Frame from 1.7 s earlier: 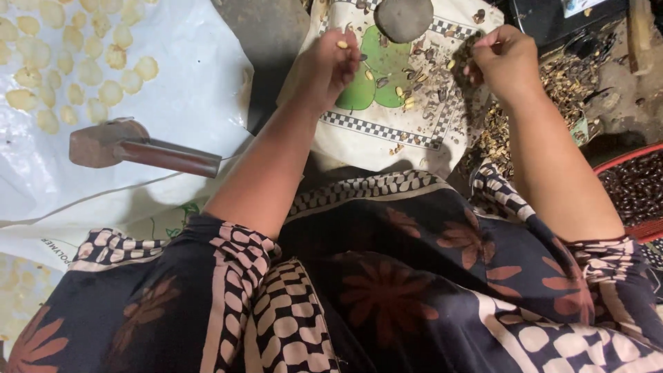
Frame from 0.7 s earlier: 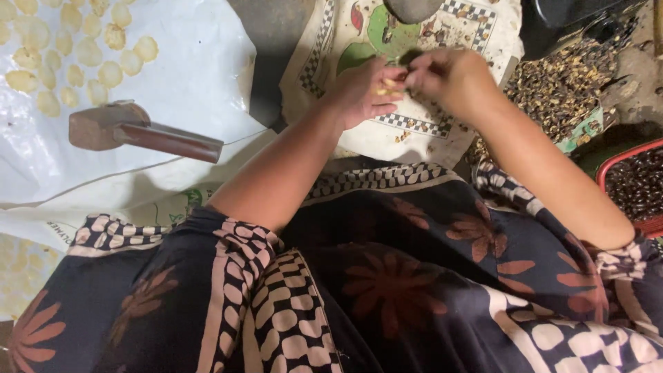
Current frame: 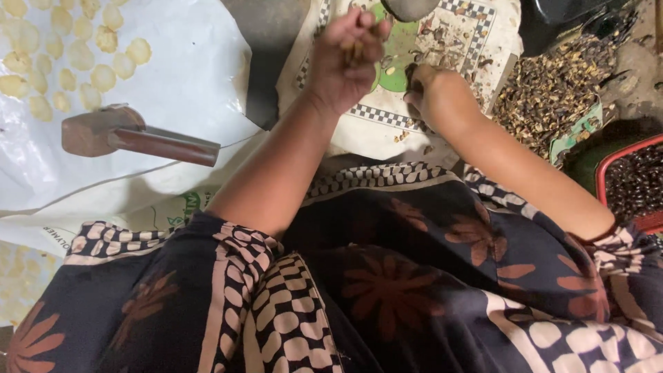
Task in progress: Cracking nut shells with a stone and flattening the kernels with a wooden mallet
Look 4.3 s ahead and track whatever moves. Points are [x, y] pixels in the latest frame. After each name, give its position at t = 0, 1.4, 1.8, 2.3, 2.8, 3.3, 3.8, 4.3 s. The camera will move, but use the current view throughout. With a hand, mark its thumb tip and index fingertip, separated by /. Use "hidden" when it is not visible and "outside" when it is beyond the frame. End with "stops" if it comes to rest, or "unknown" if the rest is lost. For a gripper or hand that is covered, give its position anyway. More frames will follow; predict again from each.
wooden mallet: [122, 137] [120, 133] outside outside outside outside outside outside
right hand: [412, 93]/[414, 92] [137, 154]/[150, 127] [139, 2]/outside outside outside outside outside [101, 7]/[125, 4]

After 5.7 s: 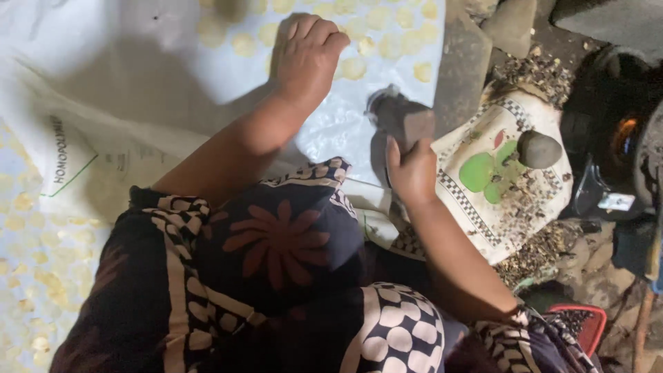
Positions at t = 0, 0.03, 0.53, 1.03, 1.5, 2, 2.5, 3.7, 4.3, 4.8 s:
wooden mallet: [404, 130] [408, 128] [419, 77] [422, 72] [394, 75] [387, 92] [363, 102] [342, 108] [344, 67] [347, 134]
long-handled spatula: [659, 236] [659, 236] [659, 236] [659, 236] [659, 236] [659, 236] [659, 236] [659, 236] [659, 236] [661, 218]
left hand: [341, 48]/[348, 44] [347, 51]/[356, 44] [353, 64]/[370, 36] [335, 55]/[333, 50] [334, 65]/[339, 65] [316, 70]/[324, 61] [321, 68]/[321, 43] [285, 58]/[267, 18] [288, 61]/[281, 18] [295, 24]/outside
right hand: [392, 132]/[409, 142] [397, 135]/[412, 142] [420, 94]/[444, 88] [409, 87]/[428, 82] [403, 91]/[428, 75] [381, 105]/[402, 104] [366, 119]/[381, 119] [342, 120]/[365, 115] [342, 97]/[368, 89] [342, 152]/[366, 140]

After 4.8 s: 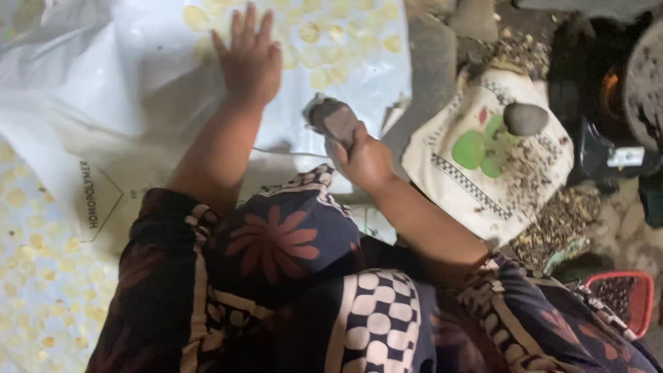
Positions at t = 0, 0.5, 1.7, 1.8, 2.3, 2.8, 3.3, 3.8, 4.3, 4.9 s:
wooden mallet: [336, 126] [354, 129] stops
left hand: [278, 47]/[271, 14] [310, 218]/[336, 200] [397, 221]/[372, 214] [396, 214]/[373, 205] [489, 153]/[511, 136] [534, 211]/[544, 186] [514, 169]/[514, 140] [511, 170]/[513, 141] [512, 170]/[512, 140] [508, 174]/[514, 136]
right hand: [336, 146]/[356, 132] [661, 163]/outside outside outside [661, 174]/outside outside outside outside outside outside

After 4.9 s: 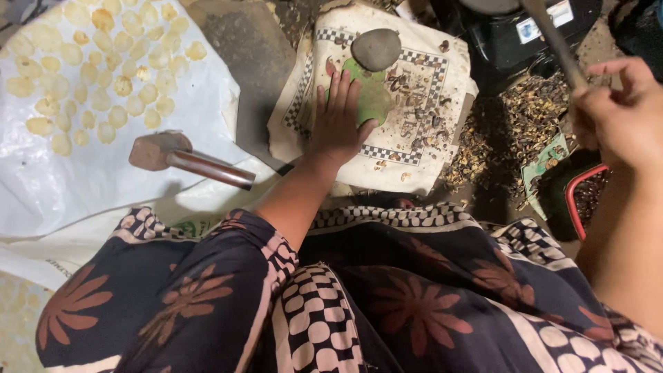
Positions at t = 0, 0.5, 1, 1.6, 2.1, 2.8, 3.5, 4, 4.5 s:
round grey stone: [376, 49] [376, 49] [368, 49] [418, 100] [406, 106] [393, 94] [380, 91] [384, 82] [372, 89]
long-handled spatula: [554, 41] [556, 52] [539, 30] stops
batch of dark roasted nuts: hidden [355, 109] [352, 84] hidden hidden [291, 107] stops
left hand: [379, 120]/[357, 80] [387, 118]/[375, 80] [380, 117]/[372, 91] [393, 117]/[389, 101] [377, 106]/[373, 98] [368, 103]/[365, 94] [361, 100]/[357, 90] [351, 102]/[354, 87] [359, 106]/[350, 88]
right hand: [580, 88]/[591, 71] [575, 96]/[589, 79] [379, 67]/[362, 31] [404, 109]/[411, 83] [400, 116]/[407, 91] [386, 107]/[391, 85] [378, 103]/[378, 78] [374, 96]/[375, 70] [365, 100]/[365, 70]

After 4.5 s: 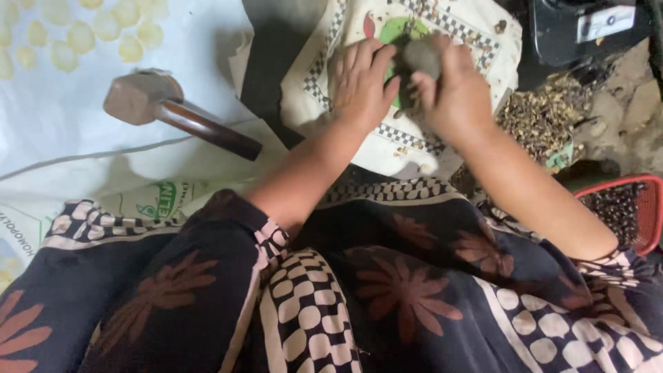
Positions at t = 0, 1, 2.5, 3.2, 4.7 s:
round grey stone: [422, 60] [426, 50] [411, 36] [415, 58] [444, 48]
batch of dark roasted nuts: [399, 112] [399, 112] [399, 112] [399, 112] [401, 42]
left hand: [399, 77]/[396, 54] [378, 66]/[392, 51] [359, 55]/[375, 28] [377, 54]/[386, 39] [403, 57]/[404, 30]
right hand: [418, 75]/[429, 38] [423, 67]/[428, 34] [405, 58]/[417, 28] [414, 73]/[420, 36] [439, 61]/[460, 36]

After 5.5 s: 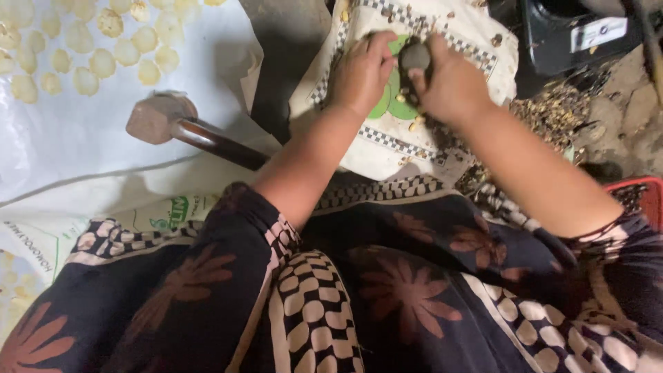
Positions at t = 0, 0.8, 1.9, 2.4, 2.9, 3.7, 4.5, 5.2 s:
round grey stone: [415, 58] [413, 56] [481, 81] stops
left hand: [390, 63]/[393, 42] [410, 105]/[396, 53] [346, 45]/[343, 3] unknown
right hand: [414, 75]/[428, 52] [406, 68]/[421, 45] [476, 108]/[491, 69] [470, 112]/[483, 69] [443, 116]/[441, 121] [423, 100]/[419, 97] [428, 123]/[425, 129] [436, 113]/[433, 106]

